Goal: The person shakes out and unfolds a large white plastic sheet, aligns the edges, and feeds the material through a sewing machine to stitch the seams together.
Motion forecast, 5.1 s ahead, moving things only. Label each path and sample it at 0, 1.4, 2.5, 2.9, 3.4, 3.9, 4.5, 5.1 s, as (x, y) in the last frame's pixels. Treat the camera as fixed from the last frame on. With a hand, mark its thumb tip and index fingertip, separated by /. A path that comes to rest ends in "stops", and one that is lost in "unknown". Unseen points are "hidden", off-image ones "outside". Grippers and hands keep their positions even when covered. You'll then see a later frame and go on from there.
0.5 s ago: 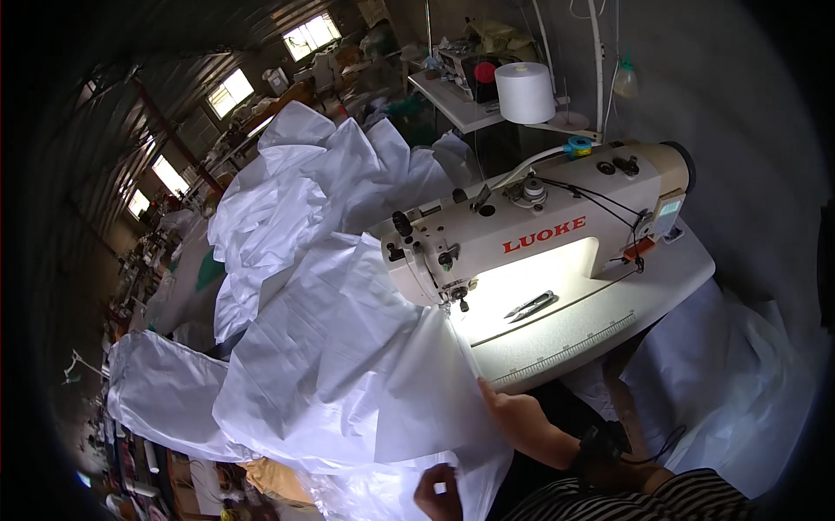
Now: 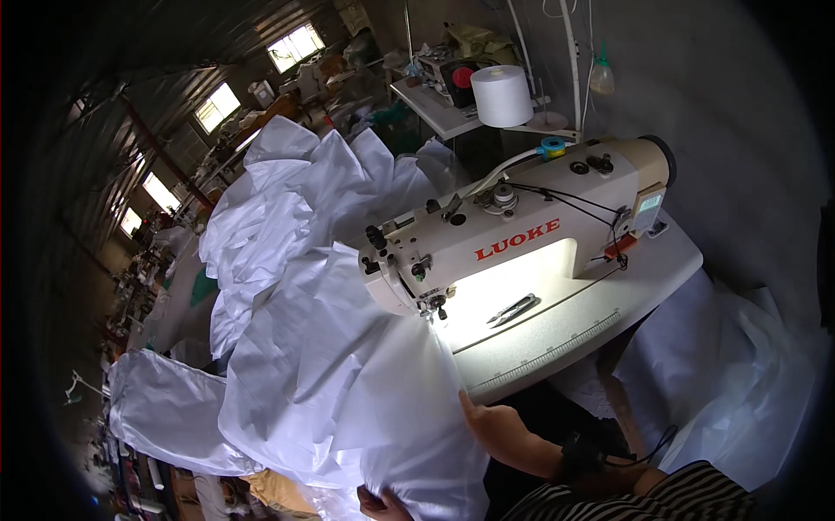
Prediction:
large white plastic sheet: (359, 384) (349, 379) (315, 387) (308, 372) (348, 402) (362, 405) (368, 402) (351, 394)
left hand: (387, 485)/(371, 483) (477, 448)/(435, 436) (436, 503)/(429, 479) (398, 501)/(395, 482) (433, 500)/(419, 479) (437, 490)/(418, 478) (378, 436)/(358, 410) (330, 421)/(310, 410)
right hand: (480, 419)/(466, 389) (455, 364)/(443, 337) (328, 393)/(328, 381) (428, 458)/(422, 449) (478, 459)/(477, 455) (478, 460)/(472, 457) (473, 447)/(476, 441) (472, 440)/(477, 445)

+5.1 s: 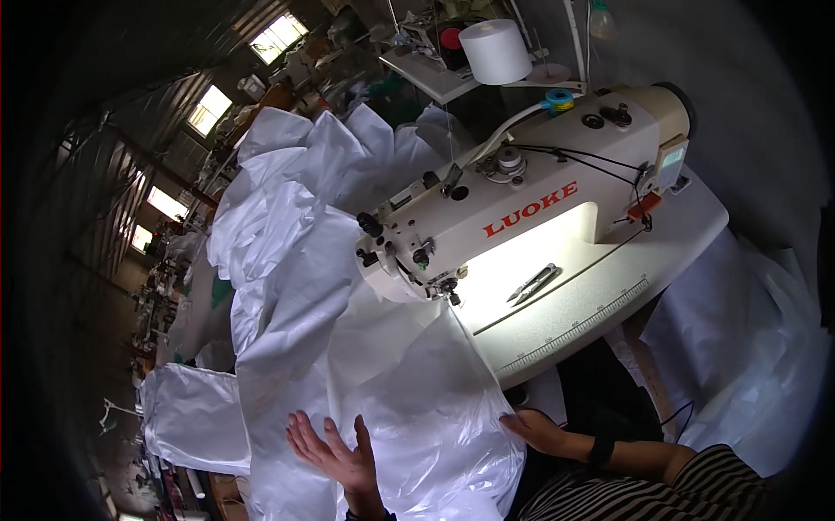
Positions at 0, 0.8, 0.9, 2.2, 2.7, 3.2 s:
large white plastic sheet: (372, 384) (365, 392) (365, 390) (341, 383) (334, 376) (333, 374)
black sewing machine handwheel: (682, 106) (682, 106) (682, 106) (663, 110) (677, 114) (676, 115)
left hand: (350, 420)/(325, 415) (495, 494)/(489, 485) (501, 492)/(494, 482) (494, 369)/(481, 343) (485, 374)/(479, 348) (481, 377)/(474, 350)
right hand: (499, 422)/(505, 426) (505, 426)/(510, 422) (509, 424)/(515, 416) (657, 98)/(657, 79) (698, 148)/(694, 136) (682, 117)/(679, 116)

